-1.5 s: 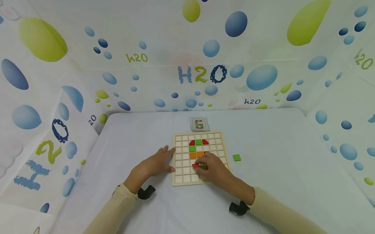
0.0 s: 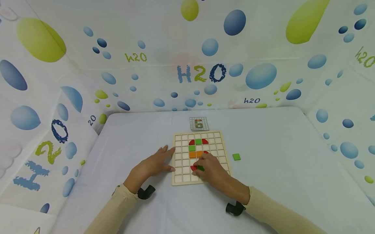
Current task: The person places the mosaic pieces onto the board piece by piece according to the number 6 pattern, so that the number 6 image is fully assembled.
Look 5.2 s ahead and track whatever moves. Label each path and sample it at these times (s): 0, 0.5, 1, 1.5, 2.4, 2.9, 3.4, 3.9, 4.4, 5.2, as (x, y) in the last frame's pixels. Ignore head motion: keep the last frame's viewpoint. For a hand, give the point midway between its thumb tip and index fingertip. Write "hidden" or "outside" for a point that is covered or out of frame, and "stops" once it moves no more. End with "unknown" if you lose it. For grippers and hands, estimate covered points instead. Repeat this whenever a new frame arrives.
green square mosaic tile: (237, 157) (237, 157) (237, 157) (237, 157) (237, 157) (237, 157) (237, 157) (236, 156) (228, 154) (200, 159)
right hand: (189, 171) (189, 170) (193, 167) (208, 159) (234, 156) (233, 157) (233, 158) (233, 157) (224, 155) (196, 160)

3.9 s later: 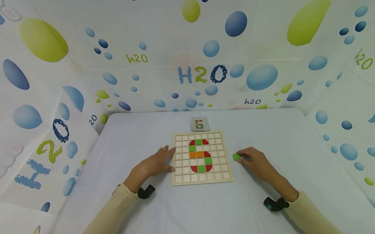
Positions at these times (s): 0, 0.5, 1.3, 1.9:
green square mosaic tile: (237, 157) (228, 155) (201, 160) (196, 162)
right hand: (233, 157) (224, 156) (196, 160) (191, 163)

